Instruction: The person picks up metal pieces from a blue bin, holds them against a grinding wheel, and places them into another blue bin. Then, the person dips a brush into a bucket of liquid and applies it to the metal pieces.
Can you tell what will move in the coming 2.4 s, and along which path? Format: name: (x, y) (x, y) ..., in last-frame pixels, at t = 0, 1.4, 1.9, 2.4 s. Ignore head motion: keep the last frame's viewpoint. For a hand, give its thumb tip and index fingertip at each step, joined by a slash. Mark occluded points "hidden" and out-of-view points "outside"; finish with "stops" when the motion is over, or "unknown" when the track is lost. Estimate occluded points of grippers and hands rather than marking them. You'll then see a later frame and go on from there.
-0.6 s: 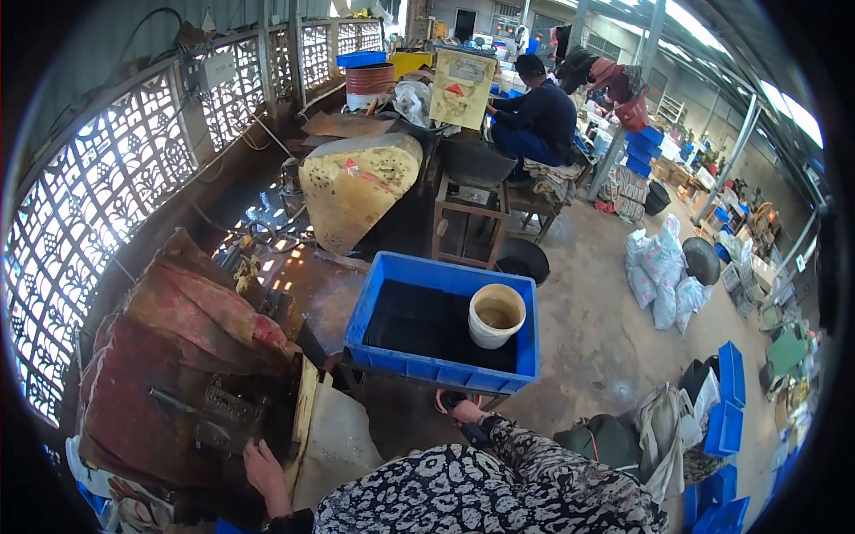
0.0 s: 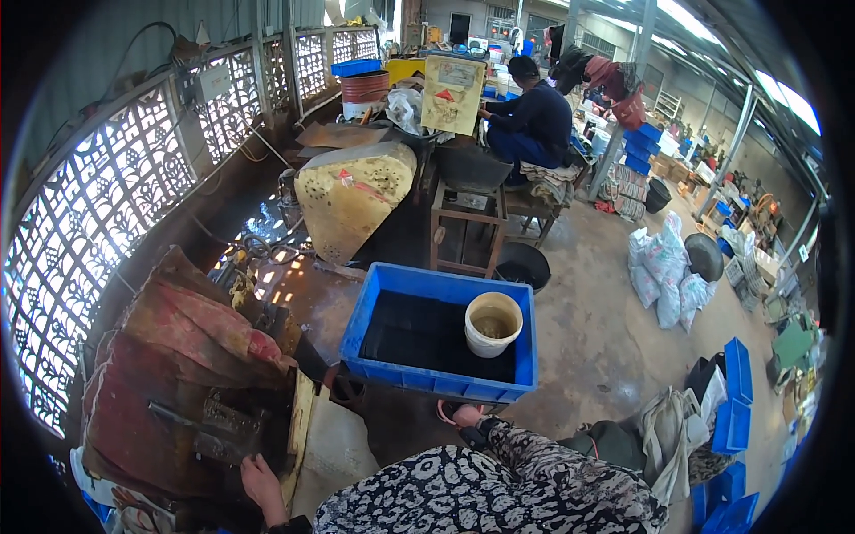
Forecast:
right hand: (452, 422)/(454, 418) (415, 426)/(419, 424) (423, 429)/(426, 427) (437, 428)/(436, 426)

